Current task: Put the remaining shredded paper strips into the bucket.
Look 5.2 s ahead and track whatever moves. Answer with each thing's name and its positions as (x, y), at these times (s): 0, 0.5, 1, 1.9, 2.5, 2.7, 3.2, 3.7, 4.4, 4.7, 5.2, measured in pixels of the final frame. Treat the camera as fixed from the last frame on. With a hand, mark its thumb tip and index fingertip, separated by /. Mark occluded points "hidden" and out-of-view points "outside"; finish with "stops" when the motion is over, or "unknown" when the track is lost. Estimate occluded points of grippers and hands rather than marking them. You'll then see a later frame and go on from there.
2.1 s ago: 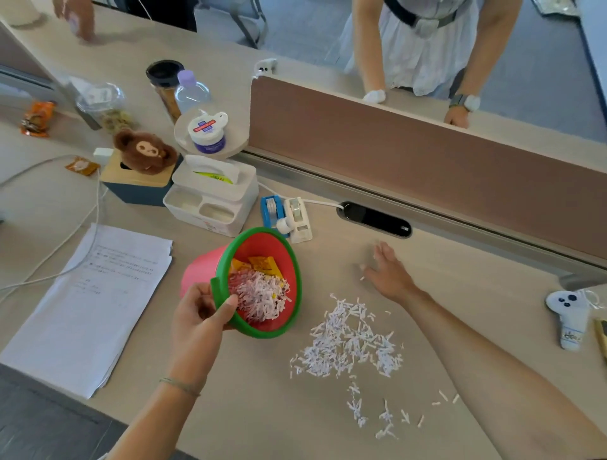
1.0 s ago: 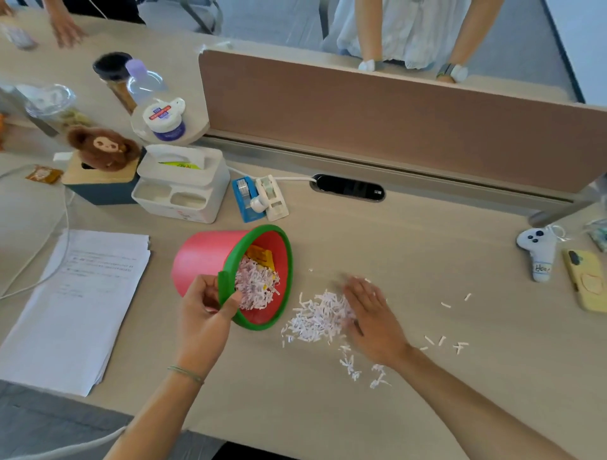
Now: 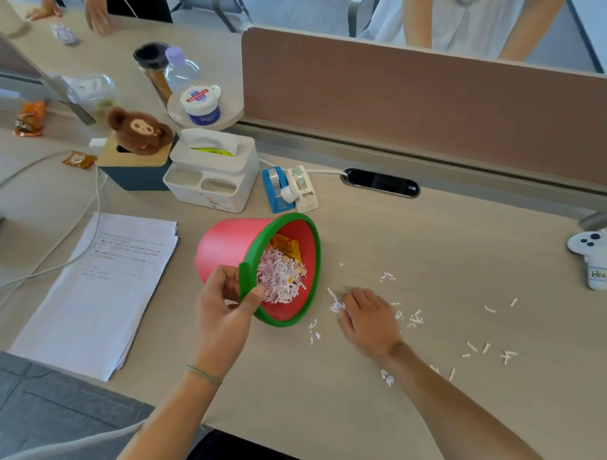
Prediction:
pink bucket with green rim: (263, 267) (259, 265) (251, 262) (234, 257) (244, 253) (248, 251) (257, 256) (262, 261) (302, 257) (321, 255) (328, 254)
white shredded paper strips: (353, 308) (367, 302) (347, 253) (262, 264) (382, 324) (382, 324) (382, 324) (387, 320) (388, 330) stops
left hand: (264, 287)/(252, 283) (261, 286)/(248, 285) (249, 276)/(237, 278) (225, 269)/(218, 272) (221, 268)/(210, 270) (217, 265)/(209, 266) (233, 269)/(227, 265) (248, 277)/(240, 275) (302, 278)/(287, 275) (316, 277)/(313, 272) (323, 276)/(319, 273)
right hand: (345, 308)/(348, 304) (359, 288)/(359, 293) (345, 231)/(355, 244) (243, 250)/(236, 248) (334, 217)/(320, 218) (337, 284)/(328, 259) (306, 377)/(298, 329) (354, 312)/(376, 282) (428, 338)/(427, 303) (498, 314)/(515, 295) (459, 356)/(471, 323)

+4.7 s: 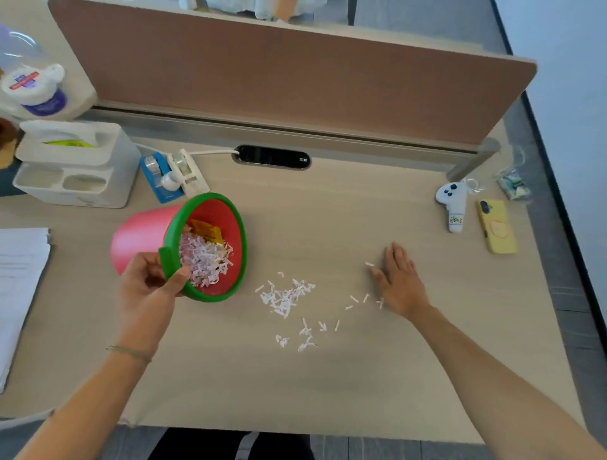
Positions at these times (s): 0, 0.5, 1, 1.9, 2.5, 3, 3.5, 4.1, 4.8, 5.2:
pink bucket with green rim: (184, 247) (192, 244) (188, 247) (178, 248) (170, 256) (165, 261) (165, 262) (155, 261) (151, 254) (149, 255)
white shredded paper strips: (285, 298) (285, 298) (285, 298) (285, 298) (286, 304) (280, 300) (279, 301) (273, 266) (182, 258) (259, 318)
left hand: (185, 268)/(173, 265) (193, 266)/(181, 265) (182, 267)/(171, 266) (175, 269)/(163, 266) (164, 281)/(155, 277) (162, 285)/(154, 279) (165, 285)/(157, 280) (161, 281)/(147, 279) (148, 273)/(137, 276) (144, 271)/(132, 271)
right hand: (377, 267)/(393, 248) (343, 310)/(354, 280) (316, 292)/(335, 265) (329, 263)/(344, 242) (302, 345)/(331, 318) (264, 310)/(280, 278) (267, 300)/(271, 298) (264, 242)/(264, 258) (163, 229)/(180, 248) (196, 210)/(171, 221)

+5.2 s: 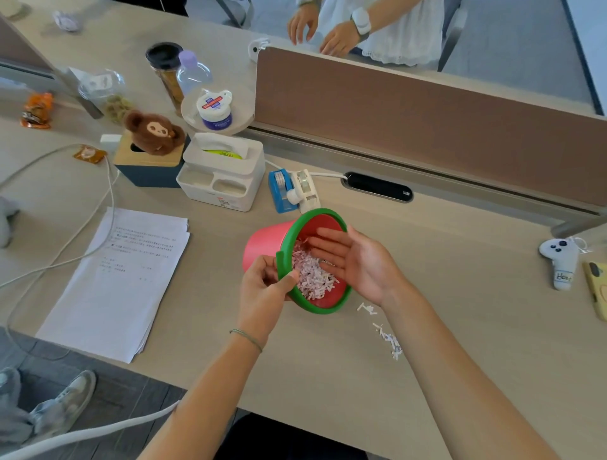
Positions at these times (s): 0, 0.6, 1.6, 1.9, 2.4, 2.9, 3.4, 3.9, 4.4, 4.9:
pink bucket with green rim: (300, 260) (305, 259) (306, 257) (310, 261) (313, 264) (318, 269) (319, 269) (318, 272) (313, 270) (312, 274)
white shredded paper strips: (386, 337) (386, 337) (380, 322) (397, 322) (399, 339) (393, 341) (389, 339) (390, 338) (390, 328) (395, 296)
left hand: (293, 273)/(285, 271) (294, 273)/(288, 270) (290, 271)/(285, 268) (297, 276)/(293, 272) (304, 281)/(299, 277) (315, 284)/(308, 281) (317, 285)/(310, 282) (319, 289)/(308, 284) (313, 286)/(303, 280) (316, 290)/(303, 286)
right hand: (345, 228)/(318, 234) (340, 272)/(331, 250) (348, 311)/(352, 288) (365, 336)/(383, 305) (383, 351)/(391, 315) (387, 355)/(399, 324) (382, 342)/(415, 327) (390, 330)/(405, 336) (393, 345)/(399, 332) (388, 277)/(394, 302)

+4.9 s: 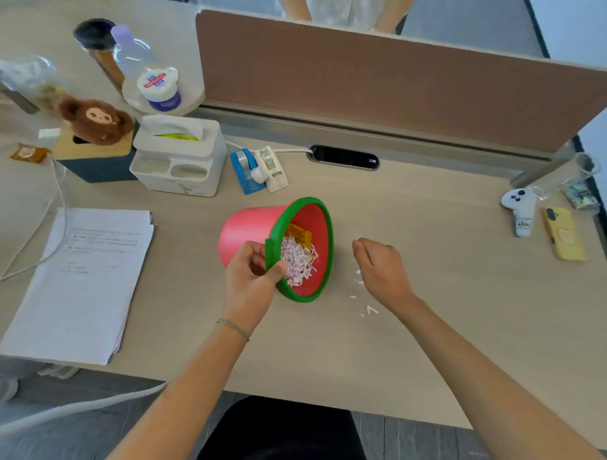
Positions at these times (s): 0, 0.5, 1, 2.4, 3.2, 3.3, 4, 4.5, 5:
white shredded paper strips: (364, 258) (291, 247) (295, 260) (295, 260) (366, 297) (361, 302) (371, 288) (300, 244) (371, 308)
right hand: (357, 241)/(365, 264) (285, 238)/(283, 226) (297, 237)/(296, 239) (407, 299)/(404, 304) (361, 300)/(369, 293) (356, 308)/(370, 302) (373, 287)/(372, 298) (297, 235)/(297, 251) (309, 229)/(304, 242)

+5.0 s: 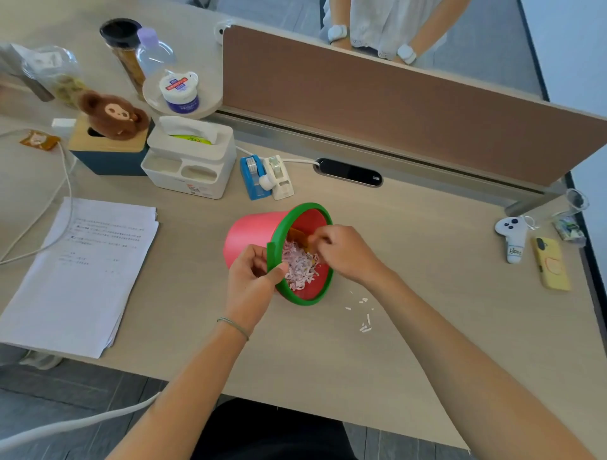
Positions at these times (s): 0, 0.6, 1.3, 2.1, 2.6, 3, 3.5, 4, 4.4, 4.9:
white shredded paper strips: (364, 321) (364, 321) (363, 329) (369, 314) (364, 274) (303, 245) (295, 260) stops
left hand: (287, 263)/(274, 263) (283, 266)/(274, 263) (284, 269)/(276, 265) (284, 264)/(275, 262) (282, 266)/(273, 263) (284, 260)/(271, 260) (277, 259)/(265, 259) (275, 262)/(266, 258) (277, 264)/(271, 260) (281, 265)/(272, 262)
right hand: (315, 240)/(309, 253) (367, 296)/(369, 293) (364, 329)/(365, 318) (380, 327)/(369, 316) (368, 274)/(374, 276) (297, 229)/(302, 246) (311, 225)/(304, 239) (362, 315)/(355, 292) (364, 319)/(357, 294) (365, 336)/(375, 307)

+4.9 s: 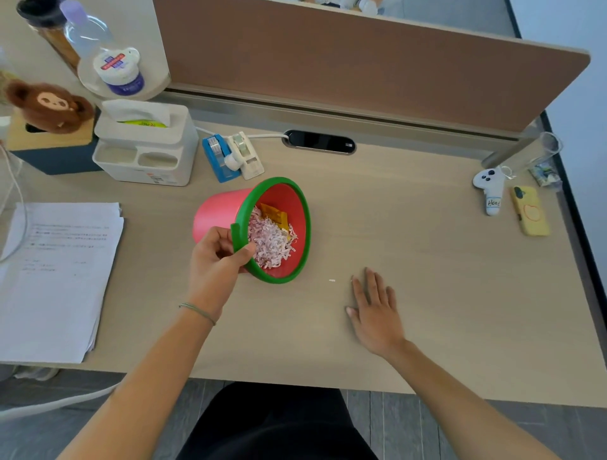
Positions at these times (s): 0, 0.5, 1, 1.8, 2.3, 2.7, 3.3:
pink bucket with green rim: (256, 228) (256, 229) (256, 230) (257, 229) (248, 228) (241, 223) (210, 210)
white shredded paper strips: (270, 240) (270, 240) (331, 283) (337, 273) (292, 214) (259, 224) (217, 221)
left hand: (251, 246)/(241, 243) (249, 246)/(240, 243) (248, 248)/(238, 244) (250, 247)/(240, 243) (248, 246)/(236, 245) (244, 239)/(228, 240) (184, 230)/(173, 235)
right hand: (351, 305)/(359, 276) (352, 284)/(341, 281) (333, 289)/(332, 283) (341, 287)/(338, 273) (296, 218)/(291, 219) (257, 218)/(262, 222) (243, 202)/(223, 200)

